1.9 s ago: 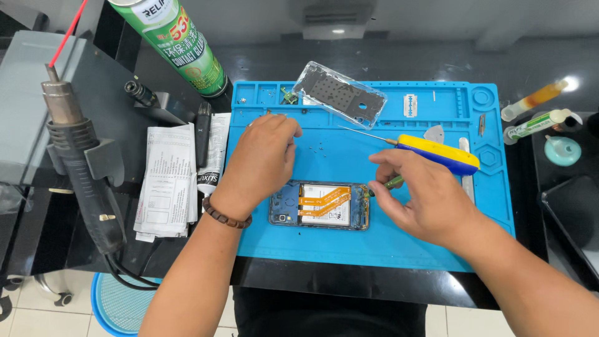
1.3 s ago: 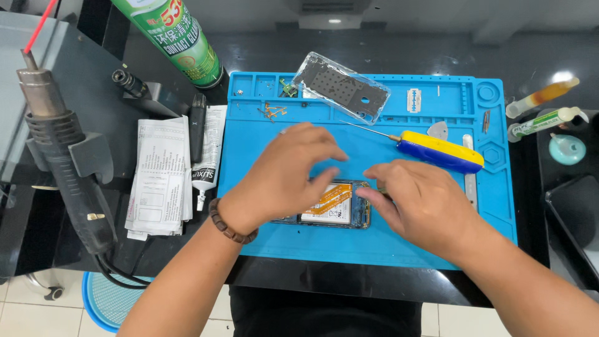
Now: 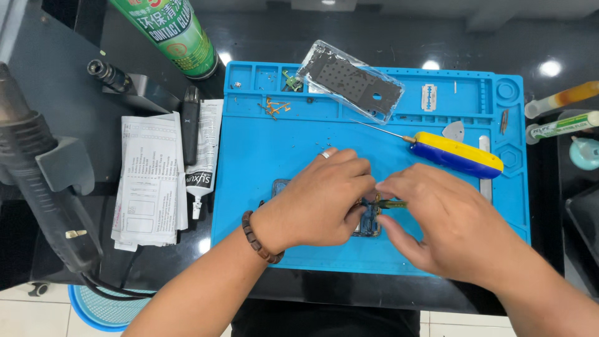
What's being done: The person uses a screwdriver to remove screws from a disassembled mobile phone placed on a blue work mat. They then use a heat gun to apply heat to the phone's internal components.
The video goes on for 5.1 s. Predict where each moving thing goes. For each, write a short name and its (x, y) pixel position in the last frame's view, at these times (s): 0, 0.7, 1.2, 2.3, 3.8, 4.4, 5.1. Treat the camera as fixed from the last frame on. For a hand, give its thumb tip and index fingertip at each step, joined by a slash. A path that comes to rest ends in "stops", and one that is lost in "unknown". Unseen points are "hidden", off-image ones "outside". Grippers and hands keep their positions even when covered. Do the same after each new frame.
small olive-green precision screwdriver: (395, 203) (400, 205) (406, 202) (417, 195) hidden hidden (402, 208)
left hand: (356, 207)/(363, 204) (368, 202)/(368, 208) (378, 204)/(360, 212) (381, 196)/(368, 203) (338, 171)/(332, 173) (297, 140)/(314, 139) (368, 197)/(370, 188)
right hand: (379, 220)/(382, 189) (393, 217)/(387, 191) (379, 210)/(397, 188) (403, 204)/(400, 180) (390, 214)/(406, 210) (390, 211)/(400, 207) (383, 217)/(402, 197)

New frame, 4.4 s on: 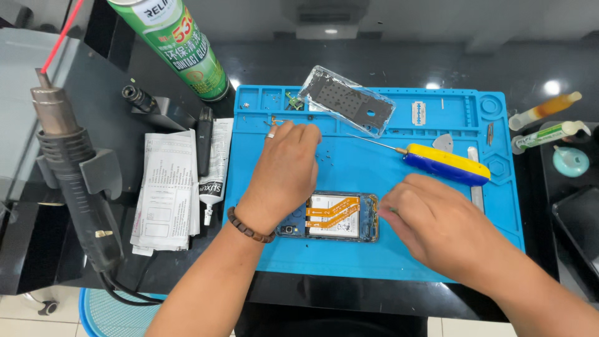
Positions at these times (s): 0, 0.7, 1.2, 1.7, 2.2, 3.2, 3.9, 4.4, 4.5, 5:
small olive-green precision screwdriver: hidden (393, 210) (394, 211) (395, 211) (396, 212) (404, 206) (428, 199) (432, 193) stops
left hand: (299, 153)/(314, 152) (363, 202)/(365, 194) (380, 220)/(376, 216) (377, 217)/(364, 220) (378, 217)/(366, 217) (373, 212)/(367, 214) (381, 203)/(371, 216) (381, 203)/(372, 214) (379, 204)/(372, 214) (371, 203)/(359, 207)
right hand: (383, 214)/(391, 210) (377, 219)/(392, 200) (382, 215)/(401, 215) (385, 212)/(393, 212) (388, 219)/(386, 208) (396, 216)/(396, 205) (415, 202)/(414, 188) (418, 195)/(421, 180) stops

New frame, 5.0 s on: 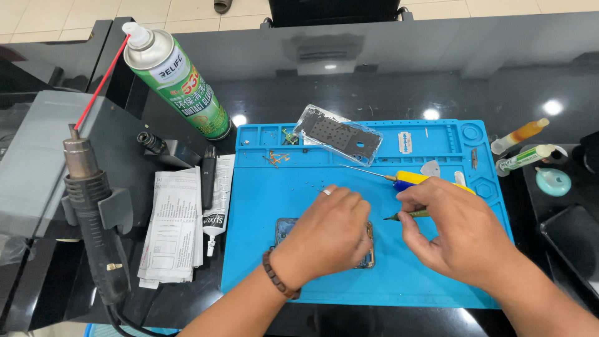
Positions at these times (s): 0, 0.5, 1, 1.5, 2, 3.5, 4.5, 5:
small olive-green precision screwdriver: (416, 213) (407, 223) (398, 231) (391, 243) hidden hidden hidden (431, 217)
left hand: (364, 227)/(352, 232) (299, 181)/(300, 186) (292, 183)/(305, 174) (364, 273)/(364, 230) (371, 269)/(367, 235) (369, 264)/(367, 236) (375, 251)/(363, 250) (369, 238)/(358, 251)
right hand: (403, 216)/(404, 201) (392, 225)/(395, 212) (382, 234)/(380, 223) (371, 245)/(385, 237) (393, 268)/(369, 264) (381, 249)/(367, 237) (381, 252)/(380, 246) (420, 217)/(421, 212)

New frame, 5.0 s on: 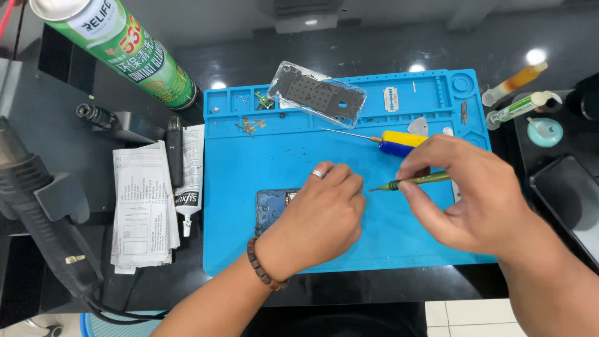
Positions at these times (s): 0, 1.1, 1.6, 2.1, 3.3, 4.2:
small olive-green precision screwdriver: (419, 180) (408, 176) (402, 183) (403, 186) (390, 190) (375, 203)
left hand: (354, 205)/(343, 219) (351, 206)/(345, 208) (283, 155)/(293, 159) (283, 153)/(294, 146) (339, 231)/(341, 186) (341, 233)/(342, 195)
right hand: (407, 180)/(409, 175) (390, 175)/(400, 164) (387, 182)/(392, 175) (385, 187)/(391, 176) (368, 189)/(370, 172) (355, 204)/(356, 191)

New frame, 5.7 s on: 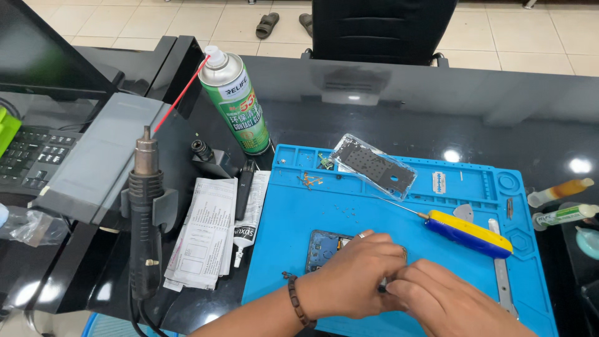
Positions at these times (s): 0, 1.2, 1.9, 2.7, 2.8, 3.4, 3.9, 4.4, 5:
small olive-green precision screwdriver: hidden (412, 284) (414, 285) (432, 279) (431, 280) (428, 282) hidden hidden (420, 290)
left hand: (415, 306)/(389, 288) (385, 303)/(397, 268) (390, 297)/(392, 276) (394, 299)/(392, 280) (393, 299)/(393, 277) (393, 298)/(393, 276) (392, 293)/(394, 277) (390, 285)/(405, 288) (402, 296)/(420, 287)
right hand: (391, 326)/(382, 300) (399, 303)/(405, 276) (414, 296)/(400, 278) (424, 290)/(424, 278) (424, 290)/(426, 280) (424, 291)/(426, 285) (416, 283)/(432, 285) (421, 297)/(415, 287) (410, 321)/(410, 276)

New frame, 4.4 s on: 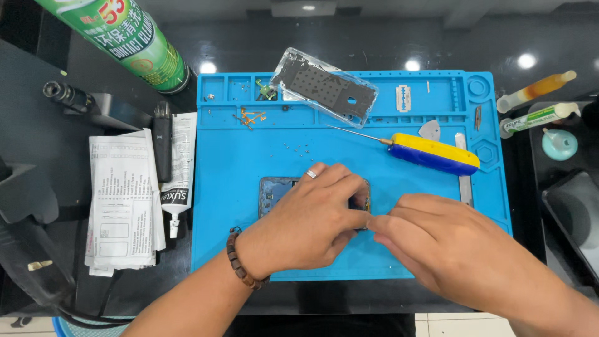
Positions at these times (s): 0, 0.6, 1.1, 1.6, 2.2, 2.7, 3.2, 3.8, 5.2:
small olive-green precision screwdriver: hidden (383, 231) (385, 231) (386, 232) (384, 232) (387, 228) (403, 231) (441, 208) (367, 173)
left hand: (352, 227)/(368, 229) (364, 238)/(384, 225) (351, 227)/(373, 225) (352, 228)/(361, 227) (362, 230)/(370, 224) (364, 232)/(367, 226) (367, 227)/(363, 231) (381, 220)/(365, 225) outside
right hand: (385, 238)/(378, 229) (374, 265)/(373, 218) (379, 237)/(370, 230) (386, 249)/(374, 216) (394, 239)/(367, 222) (371, 253)/(381, 222) (402, 241)/(391, 230) (426, 217)/(426, 205) (372, 179)/(373, 173)

